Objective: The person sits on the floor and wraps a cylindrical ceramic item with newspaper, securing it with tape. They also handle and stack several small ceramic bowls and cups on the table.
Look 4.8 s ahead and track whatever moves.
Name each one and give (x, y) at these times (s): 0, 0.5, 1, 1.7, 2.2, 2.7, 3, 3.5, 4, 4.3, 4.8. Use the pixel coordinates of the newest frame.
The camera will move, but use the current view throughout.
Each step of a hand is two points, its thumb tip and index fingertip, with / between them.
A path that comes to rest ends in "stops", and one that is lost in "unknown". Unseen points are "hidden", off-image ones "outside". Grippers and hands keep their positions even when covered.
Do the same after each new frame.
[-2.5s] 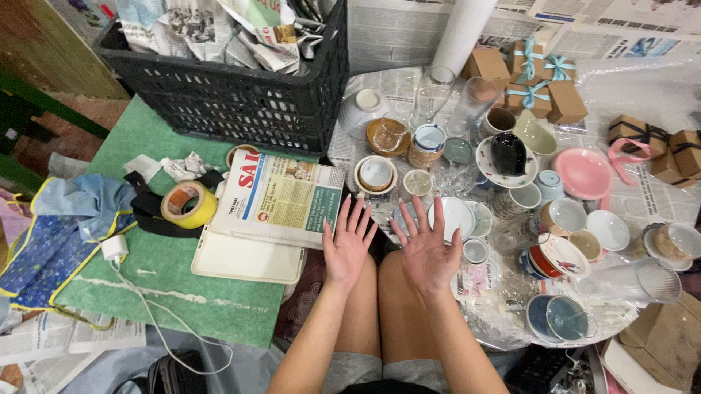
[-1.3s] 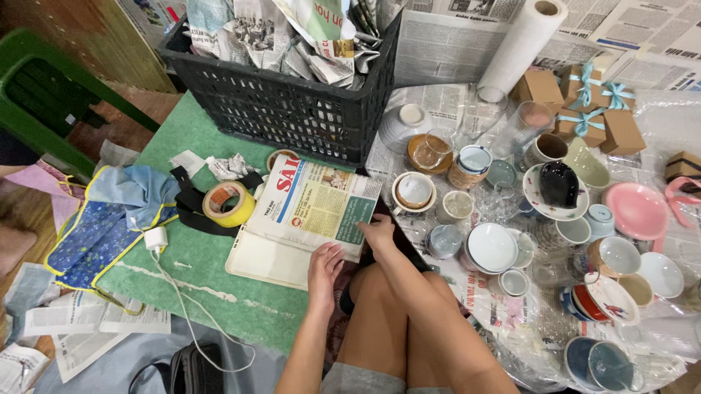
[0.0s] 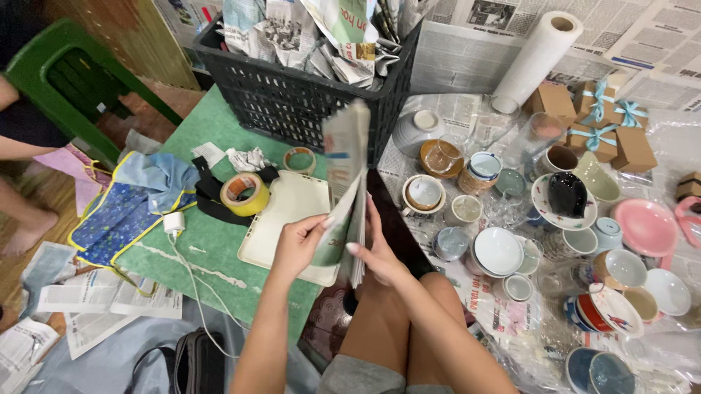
folded newspaper stack: (345, 197) (305, 216) (295, 219) (297, 221) (295, 222) (274, 214) (262, 221) stops
large newspaper sheets with green photo: hidden hidden hidden hidden hidden (329, 200) (305, 195) (337, 256) (378, 264) (376, 288) (378, 287)
left hand: (326, 225)/(330, 219) (229, 197)/(228, 187) (348, 228)/(333, 219) (360, 248)/(352, 247) (334, 243)/(331, 242) (309, 211)/(311, 204) (288, 179)/(281, 162) (390, 273)/(391, 252) (417, 249)/(401, 237) (428, 232)/(413, 230) (408, 222)/(398, 191)
right hand: (350, 248)/(369, 201) (361, 249)/(361, 233) (354, 251)/(354, 236) (386, 231)/(359, 230) (366, 242)/(356, 234) (359, 254)/(372, 233) (331, 260)/(347, 230) (419, 213)/(410, 206) (436, 257)/(435, 253) (428, 267)/(437, 268) (439, 256)/(438, 254)

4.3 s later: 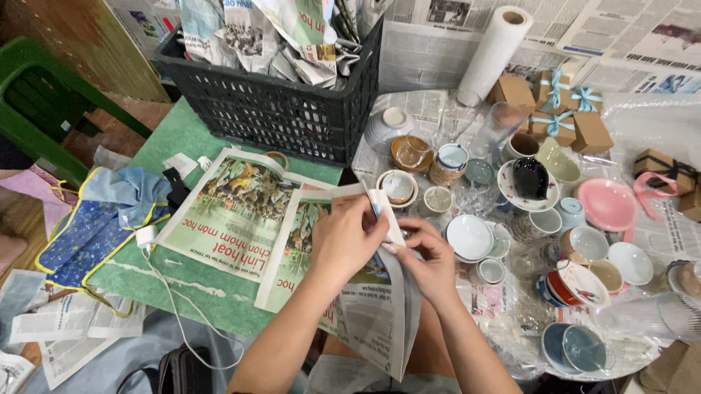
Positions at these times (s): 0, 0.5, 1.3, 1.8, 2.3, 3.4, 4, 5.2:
large newspaper sheets with green photo: (345, 274) (349, 275) (337, 250) (311, 241) (317, 254) (272, 208) (262, 241) (302, 187)
left hand: (388, 216)/(375, 215) (373, 210)/(361, 181) (199, 266)/(218, 271) (230, 250)/(188, 248) (182, 217)/(181, 216) (97, 181)/(104, 189) (291, 229)/(286, 200) (234, 298)/(241, 285)
right hand: (394, 251)/(402, 251) (405, 241)/(405, 239) (479, 273)/(494, 269) (472, 214)/(467, 201) (440, 228)/(445, 237) (390, 207)/(409, 198) (364, 225)/(371, 225) (439, 71)/(453, 51)

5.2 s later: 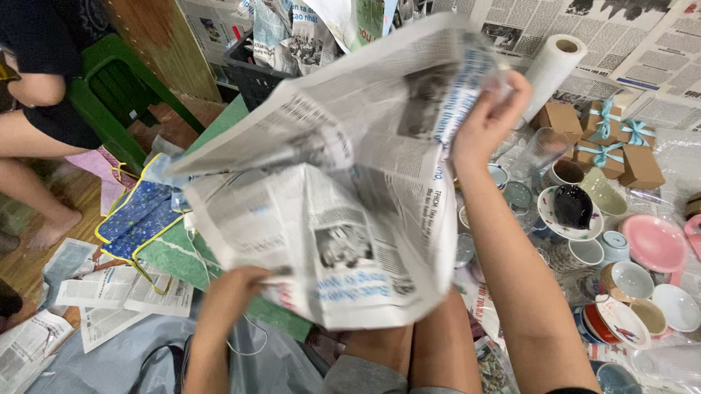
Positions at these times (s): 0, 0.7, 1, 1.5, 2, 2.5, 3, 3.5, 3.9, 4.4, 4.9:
large newspaper sheets with green photo: (340, 192) (319, 224) (320, 226) (306, 226) (323, 222) (318, 231) (306, 238) (302, 247) (297, 240) (283, 239) (274, 228)
left hand: (263, 290)/(271, 279) (208, 215)/(182, 198) (295, 197)/(268, 181) (372, 192)/(340, 167) (339, 206)/(294, 184) (252, 202)/(249, 201) (334, 249)/(333, 226) (421, 279)/(426, 254) (437, 290)/(439, 263) (380, 250)/(378, 239) (369, 242)/(355, 229)
right hand: (487, 91)/(503, 73) (496, 281)/(497, 271) (464, 321)/(467, 318) (454, 337)/(477, 270) (439, 223)/(436, 226) (481, 237)/(477, 242) (458, 269)/(493, 250) (452, 319)/(482, 300) (449, 333)/(469, 316) (398, 377)/(392, 358) (468, 280)/(478, 250)

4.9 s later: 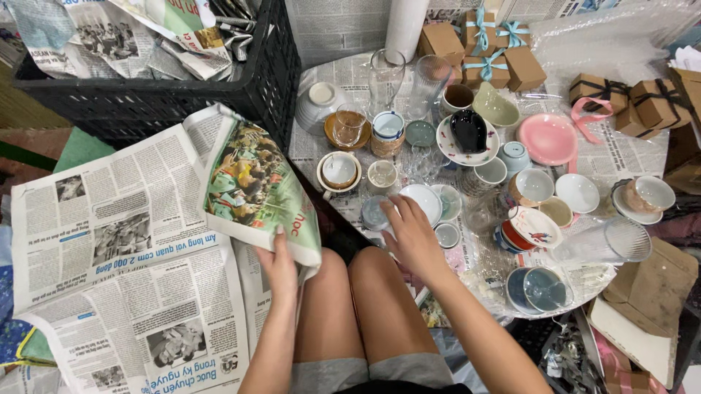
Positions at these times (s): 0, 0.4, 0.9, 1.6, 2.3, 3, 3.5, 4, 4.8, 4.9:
large newspaper sheets with green photo: (192, 246) (186, 244) (200, 221) stops
small blue ceramic cup: (375, 213) (375, 213) (369, 208) (373, 208) (495, 251) (489, 244) stops
small clear stemmed glass: (376, 207) (375, 203) (378, 195) (540, 247) (611, 252) (556, 247) (547, 248) (547, 255) (575, 248) (583, 253)
left hand: (280, 231)/(265, 222) (307, 262)/(271, 250) (374, 232)/(352, 198) (385, 226)/(361, 192) (491, 273)/(481, 231) (489, 268)/(474, 222) (479, 292)/(463, 243) (390, 223)/(384, 199) (351, 194)/(311, 159) (351, 193)/(312, 155)
right hand: (385, 234)/(384, 202) (385, 210)/(377, 201) (380, 212)/(373, 184) (548, 260)/(555, 226) (608, 267)/(622, 238) (556, 257)/(566, 234) (550, 257)/(562, 237) (549, 264)/(565, 241) (572, 260)/(588, 238) (575, 263)/(592, 240)

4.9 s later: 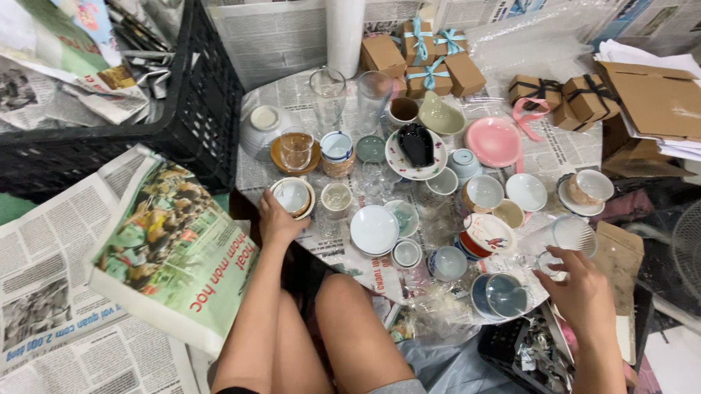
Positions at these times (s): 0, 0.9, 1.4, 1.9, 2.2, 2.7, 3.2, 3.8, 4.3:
small clear stemmed glass: (541, 263) (562, 249) (469, 225) (426, 233) (423, 234) (421, 232) hidden hidden (438, 228)
cream handled mug with nested bowls: (291, 197) (295, 199) (304, 198) (328, 193) (347, 195) (373, 196) (436, 212) (476, 212) (518, 129)
left hand: (309, 221)/(262, 186) (312, 221)/(267, 186) (322, 225)/(272, 178) (345, 225)/(299, 167) (360, 228)/(318, 166) (381, 232)/(349, 163) (426, 251)/(421, 173) (464, 250)/(462, 177) (455, 201)/(453, 154)
right hand: (536, 273)/(548, 248) (578, 255)/(594, 228) (489, 231)/(491, 201) (443, 239)/(431, 214) (437, 243)/(425, 221) (436, 247)/(423, 220) (455, 263)/(454, 177) (478, 259)/(482, 171) (502, 153)/(540, 103)

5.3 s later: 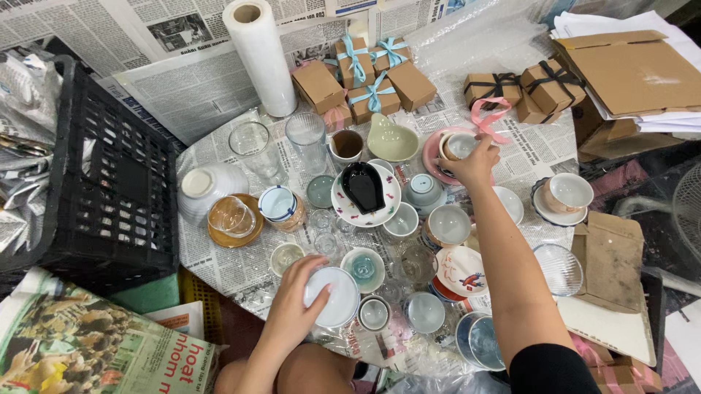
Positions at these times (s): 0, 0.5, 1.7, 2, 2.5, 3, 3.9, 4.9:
cream handled mug with nested bowls: (461, 149) (459, 150) (442, 174) stops
small cream teacup: (287, 259) (287, 259) (258, 264) (253, 265) stops
pale blue-white shallow dish: (332, 297) (326, 298) (322, 306) (320, 303) (328, 293) (331, 293) (325, 295) (361, 187)
left hand: (329, 289)/(323, 259) (288, 314)/(275, 297) (277, 277)/(243, 255) (276, 277)/(232, 258) (317, 336)/(299, 289) (324, 339)/(303, 284) (292, 307)/(296, 284) (331, 192)/(328, 180)
right hand: (437, 162)/(481, 137) (449, 145)/(491, 118) (307, 362)/(286, 326) (305, 362)/(289, 323) (325, 366)/(313, 332) (334, 357)/(318, 339) (334, 361)/(315, 343) (372, 229)/(357, 216)

